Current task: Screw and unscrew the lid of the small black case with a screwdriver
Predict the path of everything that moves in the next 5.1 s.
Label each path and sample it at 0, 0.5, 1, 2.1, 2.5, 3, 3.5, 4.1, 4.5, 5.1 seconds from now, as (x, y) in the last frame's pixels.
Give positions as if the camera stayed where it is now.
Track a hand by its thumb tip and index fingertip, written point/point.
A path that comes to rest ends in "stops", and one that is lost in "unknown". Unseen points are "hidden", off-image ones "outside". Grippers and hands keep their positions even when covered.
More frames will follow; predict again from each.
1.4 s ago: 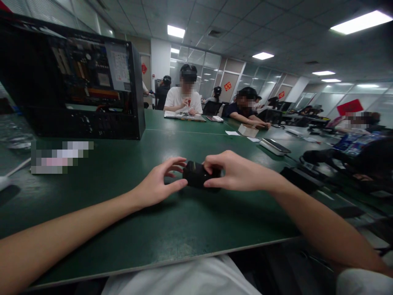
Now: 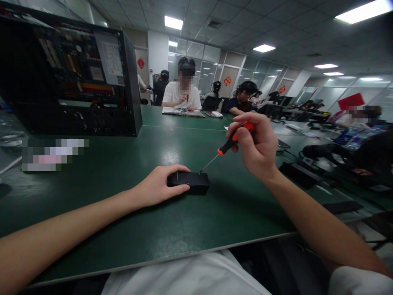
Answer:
orange and black screwdriver: (227, 147) (220, 148) (217, 146) (213, 142) (212, 142) (213, 143) (212, 150) (208, 152) stops
right hand: (239, 130)/(233, 122) (226, 135)/(222, 126) (212, 143)/(217, 119) (205, 150)/(214, 116) (205, 149)/(215, 115) (207, 150)/(214, 118) (205, 159)/(220, 119) (202, 163)/(214, 126) (206, 164)/(210, 126) (201, 166)/(209, 130)

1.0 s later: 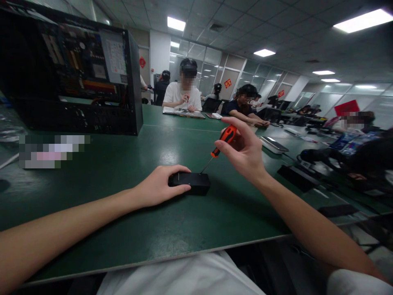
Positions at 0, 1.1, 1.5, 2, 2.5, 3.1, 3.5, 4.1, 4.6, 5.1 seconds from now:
orange and black screwdriver: (219, 147) (215, 143) (214, 143) (215, 144) (215, 151) (210, 153) stops
right hand: (214, 144)/(220, 121) (207, 151)/(217, 118) (207, 149)/(218, 117) (209, 151)/(218, 120) (208, 160)/(224, 121) (205, 163)/(217, 127) (209, 165)/(214, 128) (204, 166)/(213, 131) (204, 168)/(213, 130) (204, 164)/(213, 129)

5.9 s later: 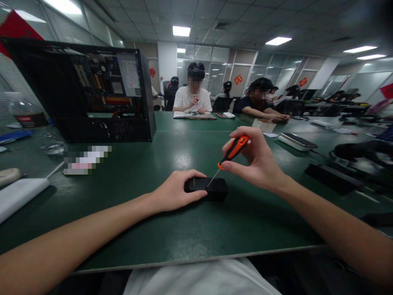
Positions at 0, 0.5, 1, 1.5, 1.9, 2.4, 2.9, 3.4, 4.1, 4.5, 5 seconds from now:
orange and black screwdriver: (228, 157) (228, 158) (233, 157) (240, 156) (239, 155) (233, 156) (223, 164) (223, 166) (216, 169) (218, 174) (218, 174)
small black case: (208, 192) (208, 192) (206, 193) (200, 191) (199, 190) (200, 191) (199, 192) (198, 188) (202, 192) (200, 193) (199, 189)
black case lid: (208, 184) (208, 185) (206, 187) (200, 183) (199, 183) (200, 184) (199, 186) (198, 182) (202, 186) (200, 185) (199, 181)
right hand: (221, 165)/(231, 139) (223, 161)/(233, 141) (228, 155)/(235, 146) (233, 147)/(243, 142) (233, 147)/(243, 142) (227, 149)/(236, 143) (217, 157)/(222, 155) (218, 162)/(223, 158) (213, 165)/(217, 162) (214, 175)/(217, 173) (215, 179)/(211, 180)

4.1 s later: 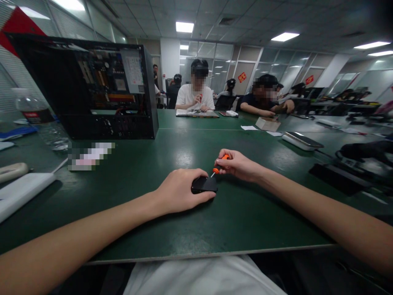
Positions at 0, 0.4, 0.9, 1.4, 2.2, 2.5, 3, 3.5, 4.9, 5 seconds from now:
small black case: (204, 189) (202, 190) (201, 186) (200, 186) (201, 186) (200, 186) (200, 186) (200, 186) (196, 185) (196, 185)
black case lid: (204, 184) (202, 182) (201, 178) (200, 178) (201, 178) (200, 178) (200, 179) (200, 179) (184, 171) (185, 171)
left hand: (214, 195)/(209, 180) (209, 193)/(208, 178) (206, 186)/(205, 174) (201, 185)/(201, 175) (201, 186)/(201, 176) (202, 186)/(202, 177) (200, 187)/(202, 177) (200, 187)/(202, 176) (186, 163)/(180, 169) (185, 166)/(181, 169)
right hand: (215, 162)/(220, 160) (217, 172)/(219, 171) (217, 177)/(213, 178) (217, 177)/(211, 176) (220, 173)/(214, 172) (216, 176)/(211, 174) (215, 176)/(209, 175) (215, 175)/(209, 174) (213, 169)/(213, 167) (212, 168)/(211, 166)

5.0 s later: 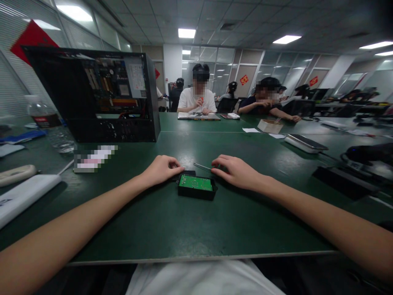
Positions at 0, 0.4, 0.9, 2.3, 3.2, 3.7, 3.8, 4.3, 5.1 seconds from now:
orange and black screwdriver: (214, 170) (210, 172) hidden (212, 186) stops
small black case: (196, 188) (196, 188) (196, 188) (293, 153) (297, 158) stops
black case lid: (185, 174) (186, 173) (187, 172) (189, 159) (202, 172) (212, 178) (212, 181) (215, 183) (233, 150)
left hand: (186, 169)/(182, 171) (185, 170)/(181, 171) (185, 168)/(182, 172) (189, 160)/(187, 161) (197, 173)/(200, 172) (197, 176)/(200, 177) (197, 176)/(199, 178) (199, 178)/(199, 181) (197, 173)/(201, 163)
right hand: (212, 170)/(212, 168) (211, 172)/(207, 171) (201, 198)/(194, 178) (290, 150)/(301, 152) (210, 158)/(207, 166) (209, 176)/(211, 180) (210, 179)/(208, 181) (213, 180)/(204, 183) (232, 154)/(227, 149)

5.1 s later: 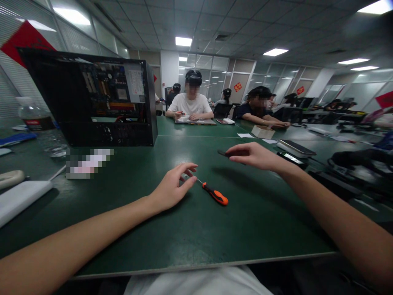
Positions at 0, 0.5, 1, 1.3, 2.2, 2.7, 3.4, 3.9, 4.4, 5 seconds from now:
black case lid: (230, 156) (293, 147) (289, 156) (289, 156) (289, 157) (288, 158) (286, 159) (289, 157) stops
small black case: (335, 185) (335, 185) (335, 185) (335, 185) (335, 185) (335, 185) (335, 185) (335, 185) (242, 186) (196, 187)
black case lid: (336, 179) (336, 179) (336, 179) (336, 179) (336, 179) (336, 179) (336, 179) (336, 179) (233, 181) (194, 181)
left hand: (196, 178)/(199, 168) (198, 185)/(204, 181) (199, 187)/(205, 186) (199, 187)/(205, 187) (199, 190)/(205, 193) (199, 192)/(205, 196) (200, 196)/(205, 200) (200, 196)/(205, 200) (200, 194)/(205, 198) (195, 187)/(198, 168)
right hand: (229, 159)/(224, 155) (299, 151)/(299, 151) (283, 152)/(288, 153) (285, 156)/(290, 155) (283, 156)/(288, 155) (283, 154)/(286, 154) (292, 156)/(284, 156) (311, 167)/(317, 167) unknown

